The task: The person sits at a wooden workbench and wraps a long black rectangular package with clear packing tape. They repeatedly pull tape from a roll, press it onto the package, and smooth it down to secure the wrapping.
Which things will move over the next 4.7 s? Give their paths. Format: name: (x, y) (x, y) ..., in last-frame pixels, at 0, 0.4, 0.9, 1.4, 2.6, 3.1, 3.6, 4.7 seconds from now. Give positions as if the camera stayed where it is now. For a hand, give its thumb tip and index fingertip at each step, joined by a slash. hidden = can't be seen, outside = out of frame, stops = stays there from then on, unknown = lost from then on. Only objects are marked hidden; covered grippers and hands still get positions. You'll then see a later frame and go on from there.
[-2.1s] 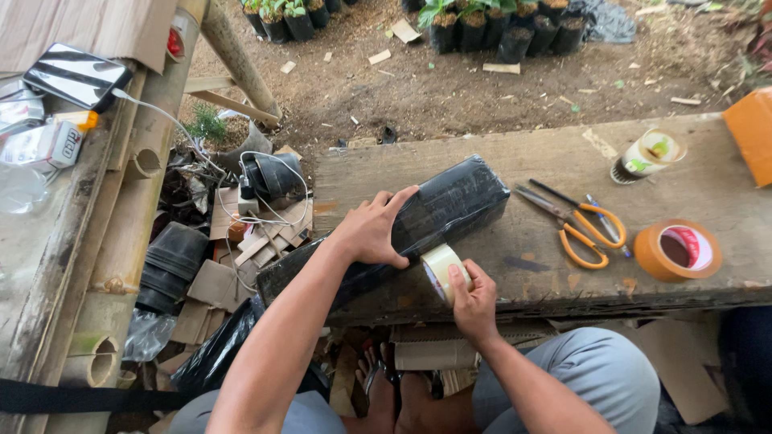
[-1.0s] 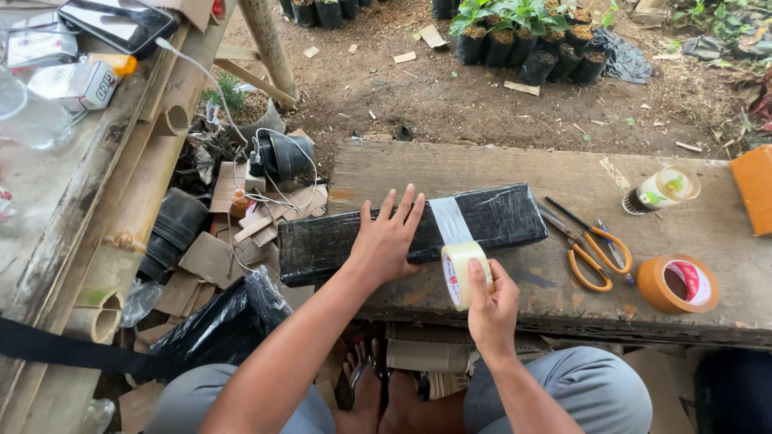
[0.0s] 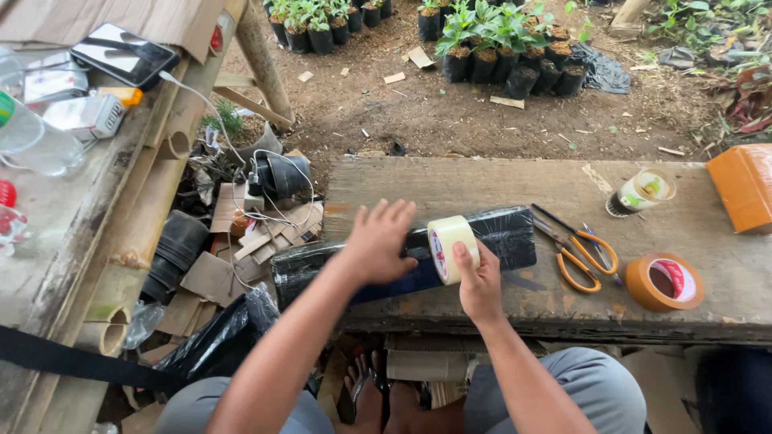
long black wrapped package: (404, 256) (398, 241) (399, 237) (399, 253) (398, 231) stops
clear packing tape roll: (452, 248) (440, 237) (451, 279) (451, 286) (447, 276) (453, 289) (449, 289) (440, 291)
small dark cutter blade: (523, 282) (523, 282) (523, 282) (523, 282) (523, 282) (523, 282) (523, 282) (482, 277)
left hand: (417, 266)/(413, 195) (410, 278)/(402, 195) (412, 276)/(402, 192) (409, 272)/(410, 204) (422, 233)/(403, 194) (485, 209)/(463, 165) (466, 300)/(447, 263) (455, 300)/(435, 259)
right hand: (459, 243)/(445, 245) (449, 240)/(439, 239) (460, 277)/(448, 279) (462, 276)/(445, 279) (457, 271)/(444, 276) (468, 283)/(452, 287) (489, 283)/(483, 278) (485, 269)/(483, 264)

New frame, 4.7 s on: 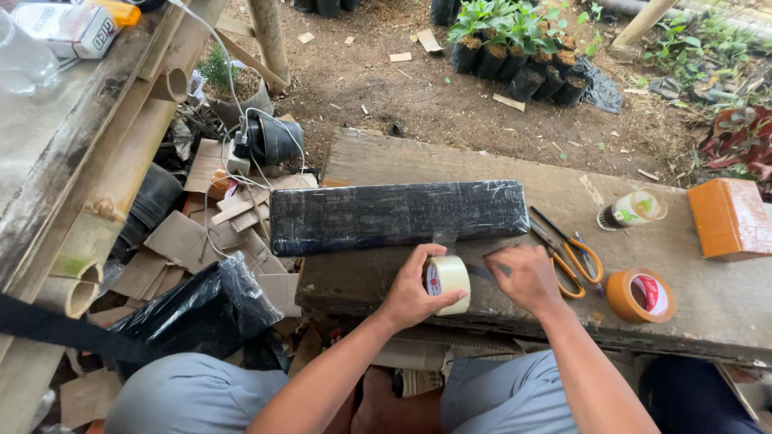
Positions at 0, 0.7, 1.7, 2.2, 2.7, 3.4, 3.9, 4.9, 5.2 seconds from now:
clear packing tape roll: (446, 285) (454, 354) (447, 344) (467, 285) (478, 281) (513, 262) (508, 263) stops
left hand: (462, 295)/(444, 252) (468, 370)/(471, 330) (462, 369)/(472, 317) (483, 295)/(453, 231) (477, 249)/(455, 212) (485, 179)/(465, 152) (486, 178)/(462, 158) (473, 257)/(519, 180) (474, 248)/(517, 172)
right hand: (488, 266)/(487, 260) (434, 249)/(424, 194) (462, 259)/(434, 177) (467, 342)/(475, 299) (476, 330)/(482, 300) (520, 254)/(507, 261) (515, 253)/(505, 261) (516, 258)/(502, 269) (515, 259)/(501, 269)

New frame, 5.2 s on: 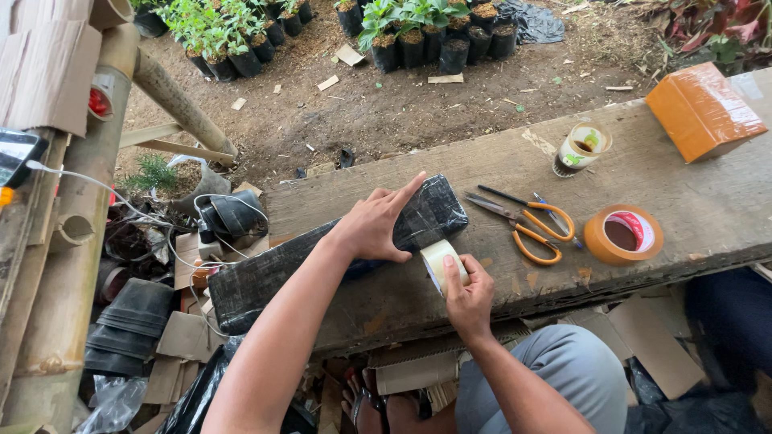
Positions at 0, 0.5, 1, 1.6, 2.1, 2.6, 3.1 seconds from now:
long black wrapped package: (341, 253) (341, 253) (340, 252) (341, 253) (345, 298) (329, 267) (333, 265)
clear packing tape roll: (444, 268) (442, 268) (441, 273) (441, 280) (441, 303) (406, 221) (431, 285)
left hand: (406, 260)/(420, 171) (406, 261)/(419, 175) (403, 259)/(423, 192) (374, 290)/(387, 196) (350, 309)/(359, 224) (394, 297)/(372, 212) (393, 288)/(370, 207)
right hand: (450, 257)/(444, 270) (450, 260)/(442, 273) (448, 263)/(441, 275) (448, 270)/(444, 281) (442, 281)/(433, 289) (417, 226)/(408, 221) (440, 273)/(430, 282)

